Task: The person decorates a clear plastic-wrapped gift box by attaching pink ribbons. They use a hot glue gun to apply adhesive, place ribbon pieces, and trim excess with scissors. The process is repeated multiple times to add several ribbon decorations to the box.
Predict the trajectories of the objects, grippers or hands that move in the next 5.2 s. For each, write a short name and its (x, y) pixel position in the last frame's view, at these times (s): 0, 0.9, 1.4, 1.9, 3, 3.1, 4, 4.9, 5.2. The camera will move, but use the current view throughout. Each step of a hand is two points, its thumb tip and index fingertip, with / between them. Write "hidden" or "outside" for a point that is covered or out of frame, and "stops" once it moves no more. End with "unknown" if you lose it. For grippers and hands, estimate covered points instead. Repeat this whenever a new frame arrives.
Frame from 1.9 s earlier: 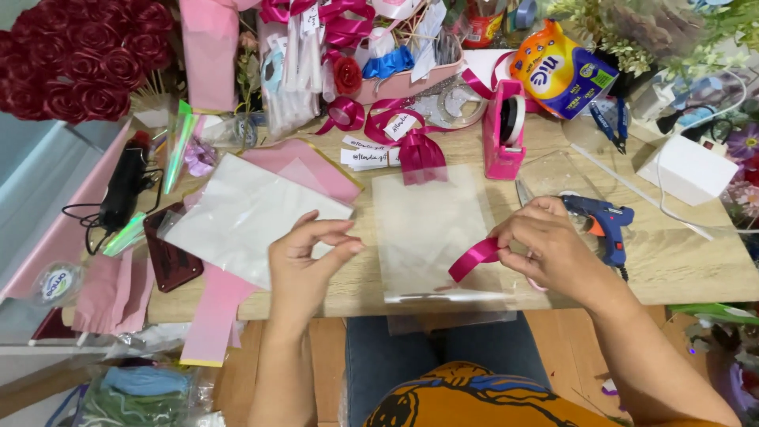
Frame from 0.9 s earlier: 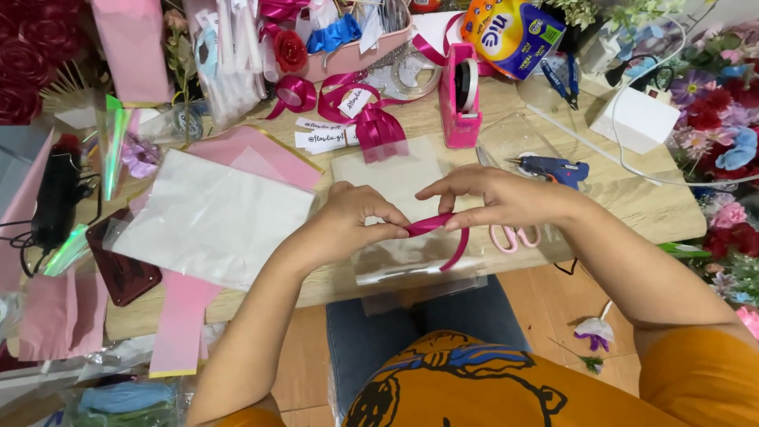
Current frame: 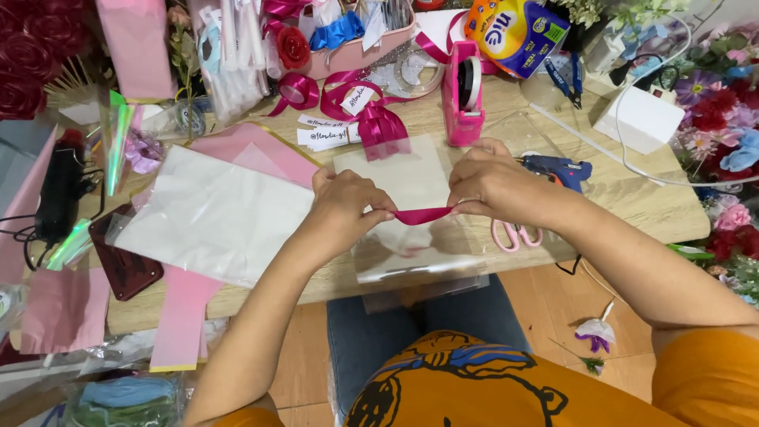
short pink ribbon strip: (422, 216) (376, 131) (376, 131) (380, 132) (380, 135) (380, 137) (378, 127) stops
left hand: (391, 216)/(390, 218) (363, 139)/(360, 136) (364, 141)/(360, 138) (371, 147)/(369, 138) (377, 156)/(367, 139) (376, 155)/(366, 139) (387, 175)/(376, 153) (383, 174)/(371, 146) (353, 145)/(346, 129)
right hand: (452, 219)/(451, 210) (391, 136)/(393, 122) (387, 131)/(384, 123) (389, 140)/(388, 125) (391, 147)/(387, 127) (391, 147)/(385, 126) (400, 160)/(389, 149) (397, 162)/(386, 147) (471, 197)/(460, 173)

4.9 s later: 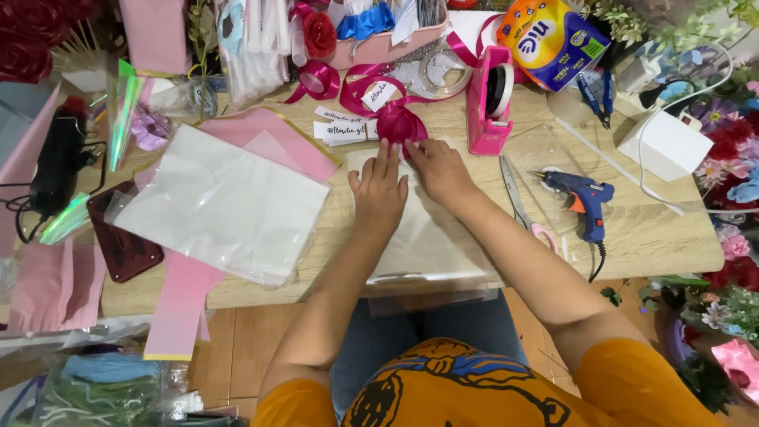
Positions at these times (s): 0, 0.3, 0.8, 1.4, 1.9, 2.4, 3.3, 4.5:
left hand: (403, 177)/(394, 147) (379, 147)/(374, 130) (298, 241)/(286, 227) (305, 236)/(284, 232) (426, 263)/(434, 248) (354, 257)/(351, 247) (292, 241)/(290, 227) (303, 230)/(298, 248)
right hand: (419, 166)/(408, 150) (499, 213)/(490, 187) (542, 243)/(535, 244) (512, 246)/(505, 242) (444, 252)/(437, 245) (529, 233)/(538, 198) (542, 232)/(536, 225) (523, 240)/(515, 230)

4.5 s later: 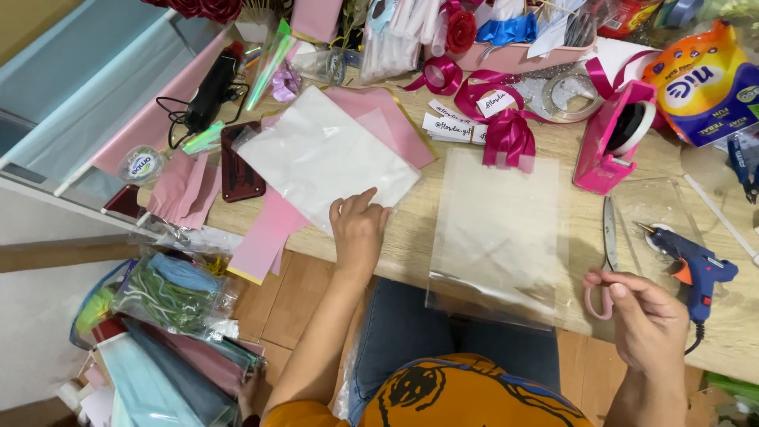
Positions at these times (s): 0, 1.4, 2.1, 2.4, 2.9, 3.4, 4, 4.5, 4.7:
long pink ribbon strip: (599, 78) (599, 78) (599, 78) (599, 78) (599, 78) (609, 64) (656, 184) (562, 379) (587, 366)
clear plastic bag: (499, 237) (499, 237) (513, 251) (507, 235) (512, 231) stops
left hand: (388, 207)/(378, 222) (544, 285)/(564, 282) (470, 207)/(467, 185) (491, 261)/(491, 218) (480, 266)/(486, 224) (477, 258)/(479, 230) (484, 222)/(516, 218) (572, 272)/(576, 250) (593, 400)/(617, 375)
right hand: (612, 288)/(605, 275) (627, 334)/(594, 285) (596, 202)/(599, 184) (562, 188)/(561, 173) (596, 101)/(601, 96) (619, 80)/(618, 49) (723, 231)/(705, 236) outside (717, 404)/(707, 392)

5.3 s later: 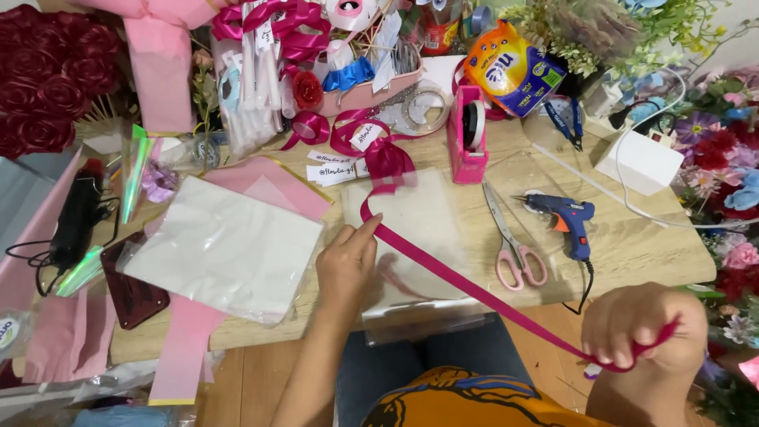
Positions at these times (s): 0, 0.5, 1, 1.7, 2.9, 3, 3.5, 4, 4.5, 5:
long pink ribbon strip: (480, 293) (455, 272) (461, 263) (397, 229) (388, 222) (377, 215) (371, 184) (386, 183) (428, 194) (426, 196)
pink-handled scissors: (510, 242) (510, 242) (510, 242) (510, 242) (512, 242) (519, 247) (503, 282) (470, 275) (466, 239) (483, 266)
left hand: (364, 236)/(378, 217) (440, 257)/(441, 224) (450, 257)/(456, 231) (387, 216)/(395, 210) (370, 209)/(375, 208) (361, 201)/(364, 199) (360, 175)/(354, 166) (375, 175)/(373, 168) (414, 184)/(412, 176) (411, 179)/(405, 173)
right hand: (640, 340)/(637, 341) (481, 262)/(484, 258) (456, 226)/(466, 216) (430, 286)/(447, 220) (511, 271)/(533, 263) (519, 271)/(536, 265) (544, 333)/(495, 310) (509, 325)/(475, 317) (498, 315)/(471, 283) (517, 325)/(476, 306)

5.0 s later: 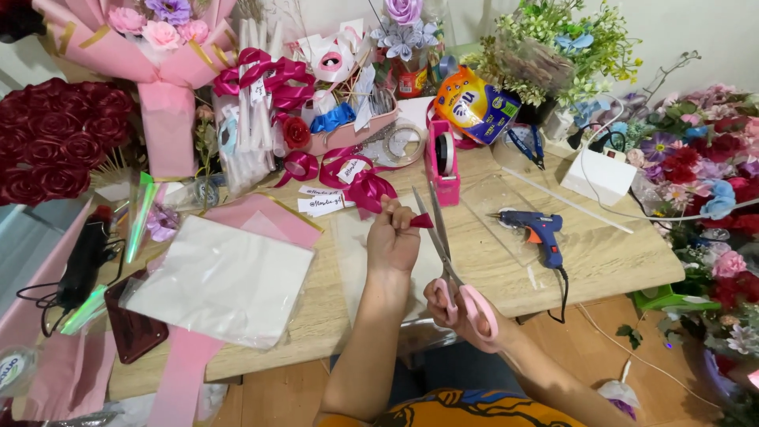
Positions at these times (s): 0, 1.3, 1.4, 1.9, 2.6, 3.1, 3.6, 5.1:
long pink ribbon strip: (406, 217) (375, 263) (385, 257) (431, 287) (377, 268) (440, 291) (418, 287) (420, 286)
cut length of pink ribbon: hidden hidden hidden (436, 250) (393, 155) (400, 153) stops
pink-handled scissors: (448, 268) (481, 257) (479, 257) (467, 253) stops
blue hot glue gun: (538, 228) (538, 228) (538, 228) (538, 228) (538, 228) (538, 228) (532, 223) (440, 223)
left hand: (391, 203)/(385, 198) (373, 254)/(384, 245) (391, 263)/(400, 255) (418, 284)/(428, 282) (391, 276)/(394, 275) (439, 290)/(450, 294) (420, 285)/(427, 273) (430, 302)/(413, 260)
right hand: (482, 319)/(452, 310) (486, 285)/(506, 272) (484, 282)/(501, 267) (430, 275)/(435, 277) (398, 192)/(402, 190) (439, 257)/(441, 234) (529, 244)/(548, 228) (440, 236)/(439, 222)

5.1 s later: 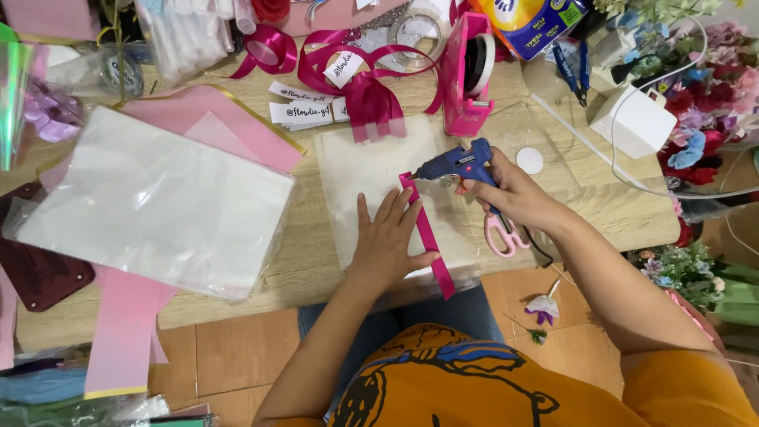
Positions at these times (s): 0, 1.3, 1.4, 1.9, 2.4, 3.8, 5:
long pink ribbon strip: (426, 235) (427, 235) (428, 234) (423, 215) (421, 214) (420, 204) (434, 206)
blue hot glue gun: (463, 164) (452, 163) (488, 153) (535, 234) (502, 262) (486, 270) (602, 186)
left hand: (437, 256)/(419, 203) (437, 256)/(419, 203) (437, 256)/(419, 203) (436, 242)/(415, 187) (441, 255)/(414, 188) (440, 249)/(411, 184) (459, 248)/(422, 182)
right hand: (467, 183)/(467, 165) (453, 201)/(459, 168) (481, 184)/(493, 163) (539, 254)/(537, 227) (506, 275)/(505, 250) (502, 293)/(500, 263) (586, 205)/(608, 194)

